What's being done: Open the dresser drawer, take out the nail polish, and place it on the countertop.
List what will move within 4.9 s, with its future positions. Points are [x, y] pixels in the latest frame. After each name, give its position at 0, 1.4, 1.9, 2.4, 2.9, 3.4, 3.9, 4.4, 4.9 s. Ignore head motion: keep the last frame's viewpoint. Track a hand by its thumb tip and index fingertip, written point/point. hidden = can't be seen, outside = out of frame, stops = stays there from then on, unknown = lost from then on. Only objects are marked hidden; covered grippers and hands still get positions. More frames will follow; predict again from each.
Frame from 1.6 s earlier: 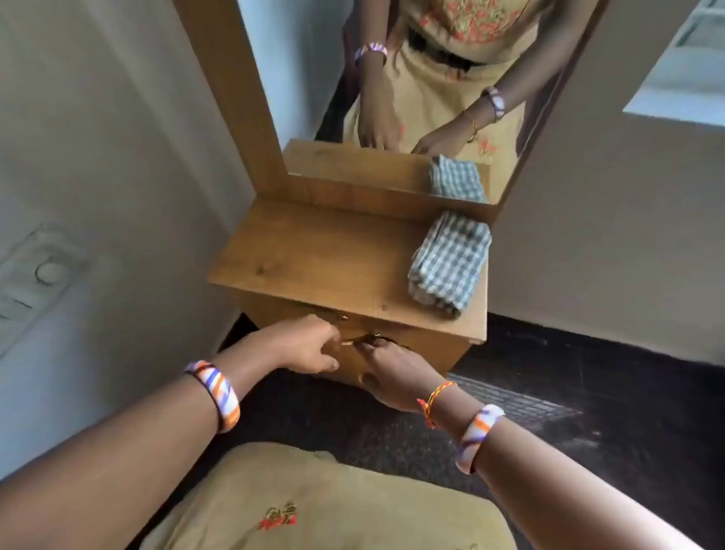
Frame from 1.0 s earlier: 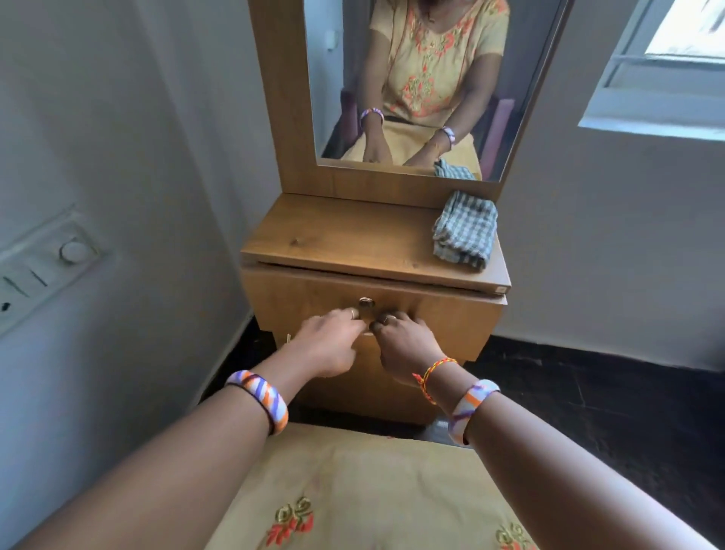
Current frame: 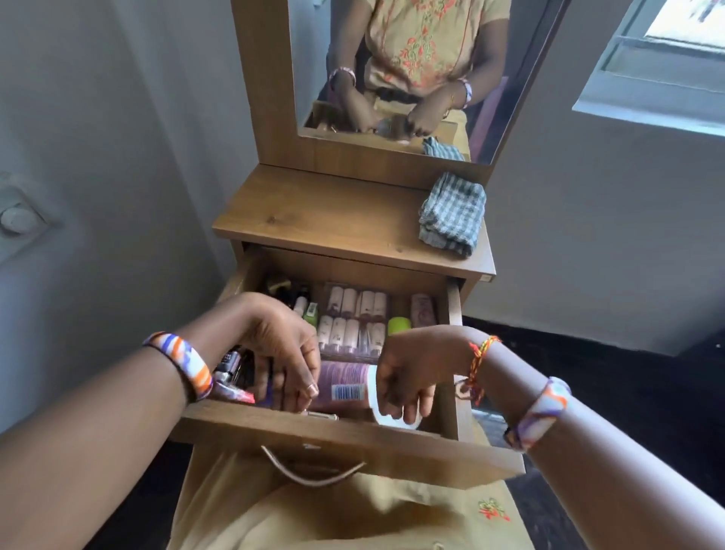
green nail polish bottle: [312, 312] [292, 306] [329, 293] [345, 294] [342, 297] [340, 299] [348, 295] [342, 223] [314, 175]
orange-yellow nail polish bottle: [279, 288] [279, 288] [279, 288] [279, 288] [286, 286] [293, 285] [301, 283] [285, 201] [278, 164]
left hand: [310, 391]/[300, 402] [277, 321]/[283, 316] [295, 341]/[308, 340] [298, 326]/[303, 332] [289, 324]/[307, 321] [286, 287]/[299, 290] [281, 276]/[302, 276] [295, 183]/[280, 169] [287, 159]/[272, 149]
right hand: [394, 401]/[383, 411] [313, 323]/[288, 315] [330, 291]/[325, 282] [347, 287]/[348, 289] [345, 291]/[343, 289] [341, 293]/[343, 289] [347, 294]/[345, 284] [339, 218]/[346, 210] [325, 181]/[324, 168]

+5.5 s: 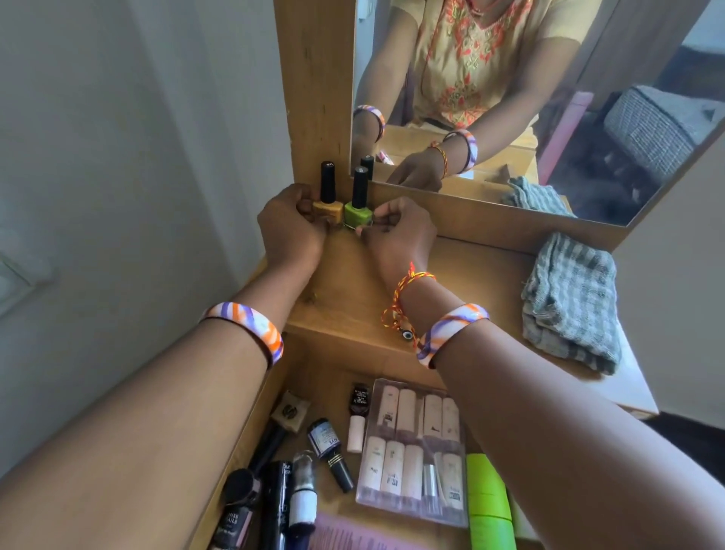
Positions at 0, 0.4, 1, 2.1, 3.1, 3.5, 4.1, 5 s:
beige-gold nail polish with black cap: [284, 422] [284, 422] [284, 422] hidden [321, 382] [304, 354] [299, 215] [324, 210]
black nail polish with white label: [328, 451] [328, 451] [328, 451] [328, 451] [345, 451] [344, 416] [381, 275] [355, 223]
left hand: [316, 203]/[312, 187] [315, 202]/[309, 183] [314, 240]/[304, 216] [295, 412]/[304, 400] [315, 366]/[351, 377] [320, 362]/[334, 355] [322, 229]/[298, 210] [321, 221]/[308, 204]
right hand: [361, 225]/[372, 210] [365, 220]/[370, 209] [370, 252]/[364, 246] [331, 483]/[339, 450] [352, 428]/[373, 435] [367, 381]/[361, 402] [361, 271]/[357, 251] [346, 238]/[363, 214]

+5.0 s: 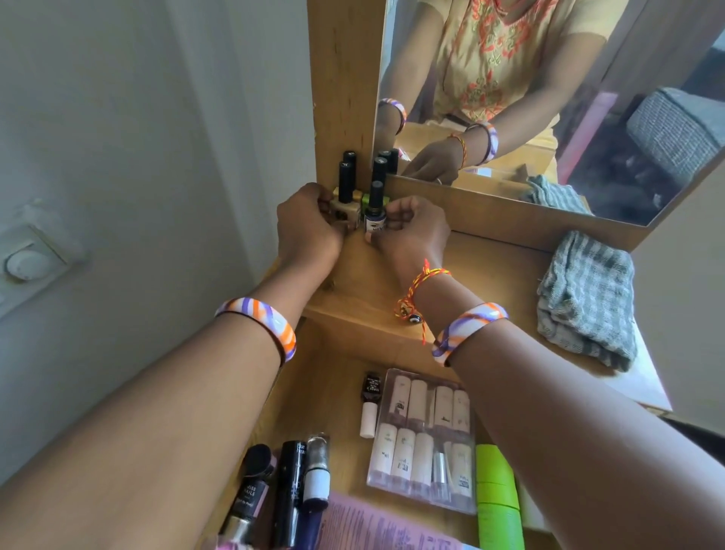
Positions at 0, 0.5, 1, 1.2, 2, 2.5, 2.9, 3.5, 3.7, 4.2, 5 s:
dark nail polish with pale pink cap: [369, 405] [369, 405] [369, 405] [369, 405] [369, 405] [358, 416] [349, 432] [380, 425] [389, 412] [412, 242] [348, 233]
silver nail polish with white cap: [316, 472] [316, 472] [316, 472] [316, 472] [316, 472] [316, 472] [314, 500] [317, 473] [328, 480] [345, 261] [332, 207]
left hand: [342, 212]/[330, 195] [341, 216]/[333, 195] [319, 219]/[318, 205] [325, 243]/[330, 238] [326, 463]/[333, 415] [264, 478]/[289, 432] [304, 511]/[311, 485] [297, 491]/[339, 439] [313, 489]/[344, 467] [357, 257]/[355, 232] [332, 218]/[325, 200]
right hand: [366, 230]/[383, 207] [360, 223]/[381, 209] [368, 247]/[382, 232] [377, 276]/[383, 267] [367, 460]/[365, 389] [361, 426]/[355, 398] [352, 436]/[347, 405] [395, 430]/[371, 418] [401, 426]/[385, 406] [398, 249]/[407, 251] [356, 238]/[360, 217]

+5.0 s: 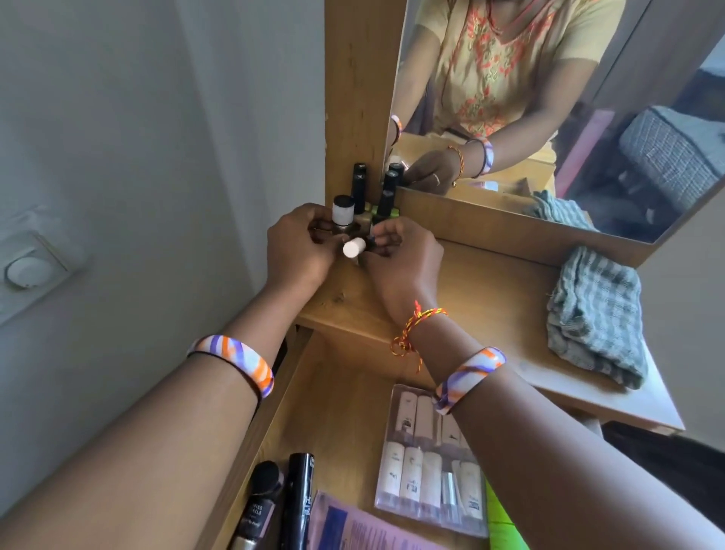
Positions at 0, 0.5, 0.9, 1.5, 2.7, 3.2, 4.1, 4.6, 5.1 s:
dark nail polish with pale pink cap: [357, 245] [364, 224] [364, 223] [363, 221] [363, 221] [363, 221] [363, 221] hidden hidden
copper nail polish with black cap: [266, 477] [266, 477] [266, 477] [266, 477] [287, 451] [310, 265] [328, 238] [331, 235] [335, 235]
tall black cosmetic tube: [297, 500] [297, 500] [297, 500] [297, 500] [303, 512] [353, 365] [372, 246] [364, 233] [365, 234]
left hand: [341, 230]/[334, 211] [337, 237]/[334, 212] [336, 241]/[332, 216] [319, 255]/[320, 220] [298, 442]/[304, 438] [312, 248]/[311, 223] [335, 254]/[309, 235] [331, 254]/[316, 243] [329, 254]/[320, 242]
right hand: [365, 250]/[369, 228] [364, 240]/[372, 225] [366, 243]/[374, 229] [373, 252]/[381, 237] [323, 481]/[305, 456] [377, 374]/[361, 334] [370, 261]/[379, 251] [370, 265]/[374, 246] [375, 258]/[376, 247]

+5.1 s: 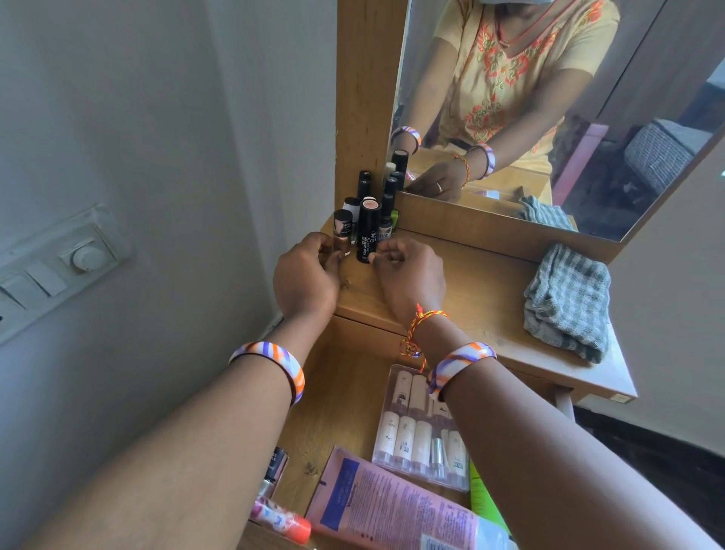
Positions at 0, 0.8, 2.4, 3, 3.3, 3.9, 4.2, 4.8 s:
black and gold lipstick: hidden hidden hidden [348, 311] [344, 292] [317, 242] [327, 242] [312, 232]
pink and orange lip balm tube: [281, 519] [281, 519] [304, 510] [398, 352] [407, 310] [398, 265] [387, 266] [382, 254]
left hand: [337, 247]/[329, 237] [334, 248]/[319, 230] [281, 451]/[272, 441] [340, 317]/[363, 295] [338, 300]/[348, 276] [326, 243]/[309, 218] [327, 253]/[318, 233] [332, 239]/[328, 226]
right hand: [376, 251]/[377, 242] [371, 251]/[377, 244] [348, 513]/[325, 492] [397, 360]/[380, 358] [402, 318]/[389, 317] [382, 270]/[386, 264] [369, 273]/[377, 269] [369, 261]/[373, 255]

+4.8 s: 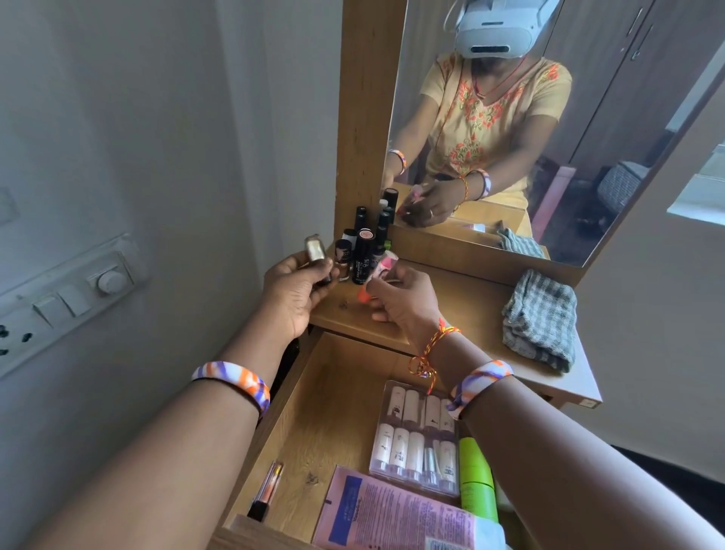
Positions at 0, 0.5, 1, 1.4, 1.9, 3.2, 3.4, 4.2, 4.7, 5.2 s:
black and gold lipstick: [317, 257] [330, 269] [332, 265] [334, 267] [334, 268] [334, 259] stops
pink and orange lip balm tube: [377, 277] [374, 272] [355, 267] stops
clear-capped lipstick with black base: [266, 490] [266, 490] [266, 490] [266, 490] [266, 490] [302, 459] [333, 351] [339, 277] [332, 276] [332, 276]
left hand: [334, 264]/[329, 253] [344, 279]/[328, 257] [338, 283]/[328, 262] [334, 280]/[322, 258] [335, 287]/[321, 257] [335, 347]/[335, 340] [358, 327]/[361, 323] [342, 293]/[334, 282] [331, 284]/[318, 278] [335, 289]/[312, 269]
right hand: [365, 283]/[369, 278] [364, 277]/[370, 274] [351, 284]/[359, 276] [349, 284]/[356, 278] [347, 291]/[359, 280] [304, 458]/[306, 444] [336, 360]/[336, 369] [345, 304]/[356, 288] [354, 306]/[365, 298] [357, 307]/[367, 299]

